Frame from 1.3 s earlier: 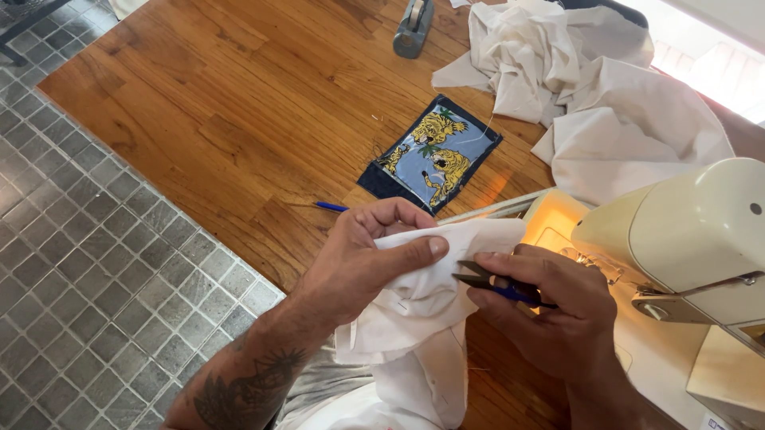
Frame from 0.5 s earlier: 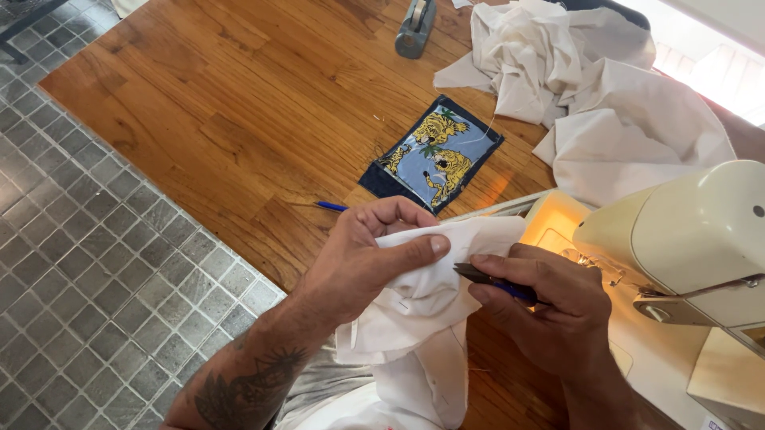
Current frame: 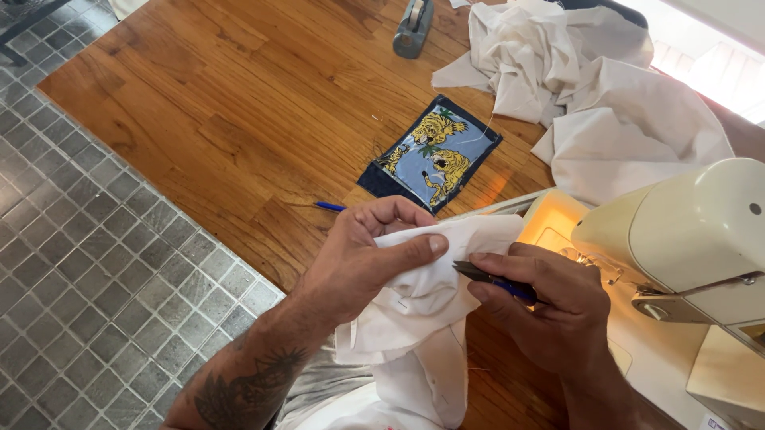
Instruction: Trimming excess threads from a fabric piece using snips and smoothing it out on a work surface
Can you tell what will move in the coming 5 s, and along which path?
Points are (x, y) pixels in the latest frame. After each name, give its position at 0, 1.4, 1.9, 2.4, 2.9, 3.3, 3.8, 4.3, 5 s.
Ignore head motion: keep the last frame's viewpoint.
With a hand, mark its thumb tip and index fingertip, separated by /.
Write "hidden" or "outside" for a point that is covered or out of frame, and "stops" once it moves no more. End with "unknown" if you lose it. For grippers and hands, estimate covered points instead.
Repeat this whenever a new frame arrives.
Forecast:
white fabric piece with pins: (418, 299) (417, 297) (418, 297) (418, 289) (411, 278) (415, 256) (441, 253) (443, 270) (424, 287)
blue-handled thread snips: (501, 282) (501, 279) (505, 279) (508, 267) (513, 271) (560, 270) (567, 249) (560, 320) (555, 305)
left hand: (444, 243)/(432, 235) (444, 241)/(431, 235) (445, 242)/(433, 234) (432, 220)/(421, 216) (421, 194)/(409, 189) (408, 139)/(397, 134) (432, 166)/(422, 179) (437, 210)/(429, 214) (442, 243)/(438, 243)
right hand: (472, 288)/(479, 263) (474, 284)/(484, 258) (476, 280)/(485, 259) (481, 275)/(500, 248) (453, 271)/(492, 272) (518, 254)/(523, 258) (539, 240)/(568, 293) (537, 287)/(540, 276) (513, 278)/(514, 281)

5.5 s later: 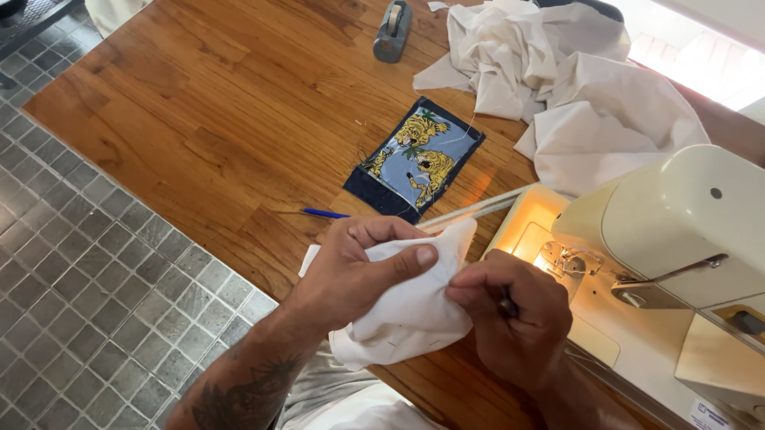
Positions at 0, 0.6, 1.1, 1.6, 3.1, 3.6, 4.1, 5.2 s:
blue-handled thread snips: (508, 303) (483, 294) (483, 291) (484, 291) (501, 287) (517, 276) (469, 216) (482, 206)
left hand: (432, 254)/(429, 257) (408, 239)/(408, 245) (414, 247)/(411, 251) (415, 246)/(413, 250) (413, 252)/(410, 254) (392, 225)/(393, 231) (398, 241)/(393, 241) (403, 248)/(401, 246)
right hand: (458, 283)/(460, 286) (457, 299)/(467, 267) (458, 296)/(467, 274) (462, 293)/(468, 273) (479, 280)/(477, 262) (466, 360)/(478, 235) (451, 226)/(435, 234) (468, 214)/(448, 234)

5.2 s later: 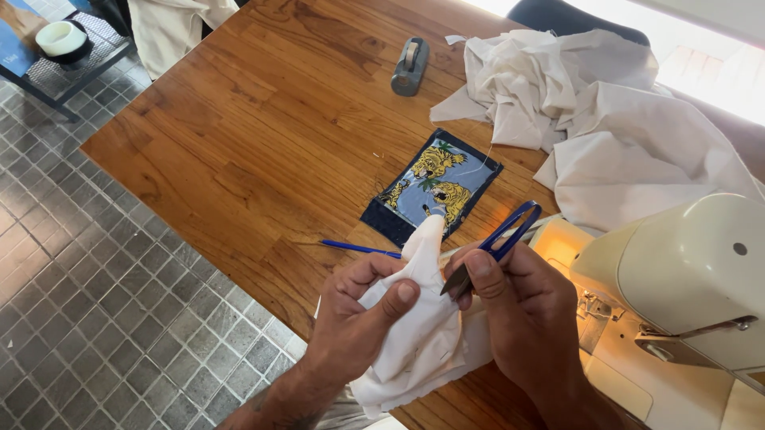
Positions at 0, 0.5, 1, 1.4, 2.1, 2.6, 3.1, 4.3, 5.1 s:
white fabric piece with pins: (418, 334) (422, 337) (416, 338) (409, 341) (414, 343) (411, 347) (412, 343) (414, 349) (416, 349)
blue-handled thread snips: (490, 248) (478, 258) (508, 260) (477, 292) (527, 315) (521, 295) (501, 286) (498, 284) (496, 283)
left hand: (411, 288)/(411, 284) (422, 295)/(417, 286) (407, 282)/(408, 280) (404, 283)/(403, 280) (413, 295)/(406, 280) (406, 298)/(401, 288) (408, 301)/(404, 285) (422, 309)/(417, 285) (423, 311)/(419, 285)
right hand: (475, 257)/(457, 275) (466, 267)/(441, 262) (489, 273)/(471, 263) (447, 310)/(443, 284) (501, 310)/(502, 292) (503, 295)/(485, 299) (474, 282)/(474, 276) stops

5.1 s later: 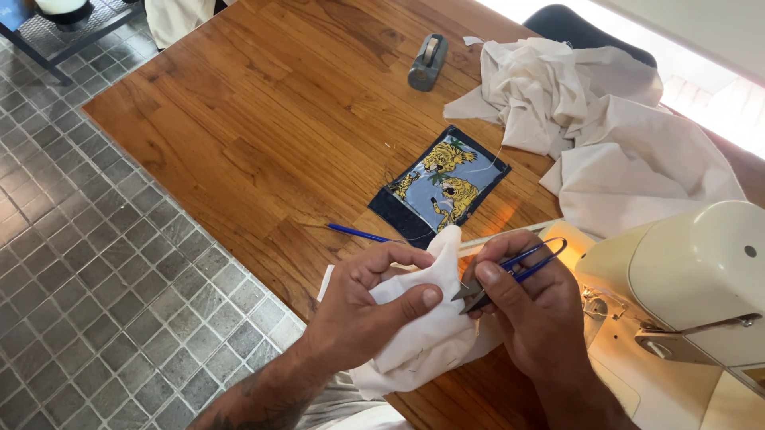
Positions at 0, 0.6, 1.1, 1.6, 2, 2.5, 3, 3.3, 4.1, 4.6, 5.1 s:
white fabric piece with pins: (426, 331) (419, 325) (408, 317) stops
blue-handled thread snips: (508, 272) (540, 283) (492, 291) (493, 298) (486, 304) (479, 312) (474, 306) stops
left hand: (436, 294)/(431, 270) (424, 274)/(416, 253) (412, 257)/(405, 251) (416, 254)/(410, 249) (414, 257)/(410, 250) (414, 263)/(408, 257) (415, 264)/(408, 256) stops
right hand: (486, 266)/(486, 260) (498, 293)/(500, 278) (470, 302)/(481, 267) (466, 294)/(483, 265) (461, 301)/(475, 271) (456, 300)/(464, 284) stops

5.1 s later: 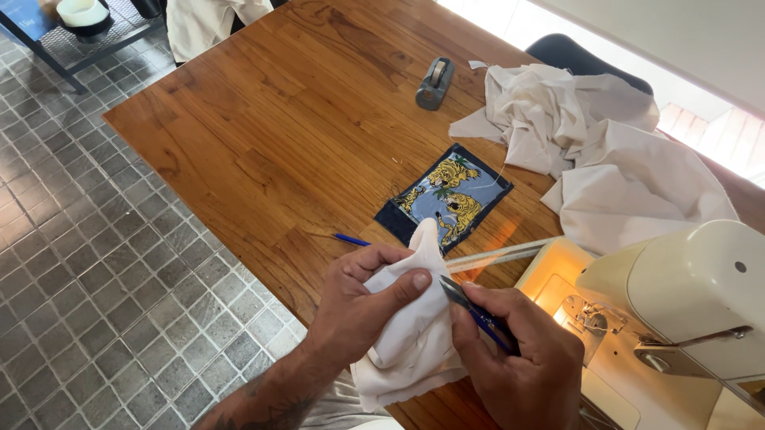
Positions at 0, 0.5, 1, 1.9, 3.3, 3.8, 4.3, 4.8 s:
white fabric piece with pins: (414, 326) (416, 327) (415, 331) (418, 333) (418, 336) (420, 347) (422, 349) (414, 291)
blue-handled thread snips: (480, 315) (498, 312) (485, 305) (479, 292) (477, 298) (484, 316) (526, 321) (585, 347)
left hand: (426, 279)/(417, 268) (427, 279)/(419, 271) (423, 282)/(417, 256) (430, 285)/(423, 256) (430, 288)/(422, 259) (433, 288)/(437, 262) (456, 309)/(458, 288) (380, 210)/(377, 204)
right hand: (459, 310)/(469, 290) (471, 300)/(484, 286) (469, 310)/(473, 279) (477, 292)/(460, 280) (475, 294)/(463, 285) (476, 310)/(455, 292) (466, 309)/(476, 307) (529, 297)/(537, 308)

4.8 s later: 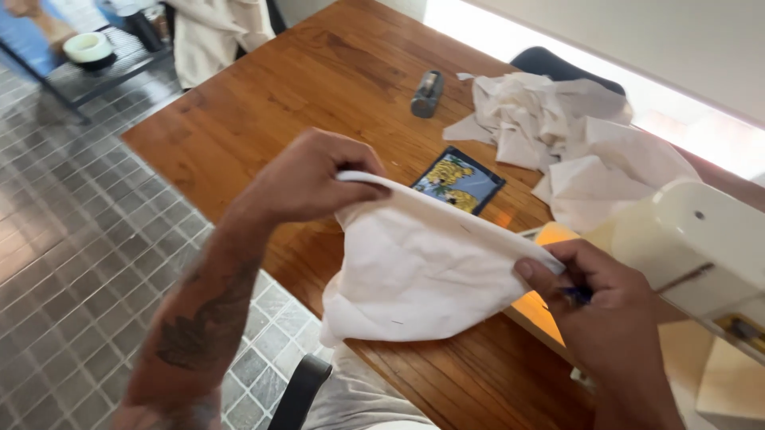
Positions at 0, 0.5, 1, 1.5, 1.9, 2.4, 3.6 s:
white fabric piece with pins: (421, 265) (392, 206) (368, 194) (383, 244) (384, 240) (388, 253) (357, 203)
blue-handled thread snips: (574, 293) (583, 277) (606, 81) (429, 123) (471, 208) (478, 168) (503, 167)
left hand: (386, 193)/(383, 188) (333, 120)/(316, 115) (231, 163)/(230, 159) (298, 242)/(281, 253) (305, 267)/(282, 250) (306, 305)/(284, 295) (350, 175)/(341, 137)
right hand: (524, 264)/(532, 274) (551, 235)/(551, 237) (567, 68)/(587, 68) (431, 132)/(431, 128) (478, 212)/(501, 210) (485, 181)/(489, 179) (447, 238)/(451, 243)

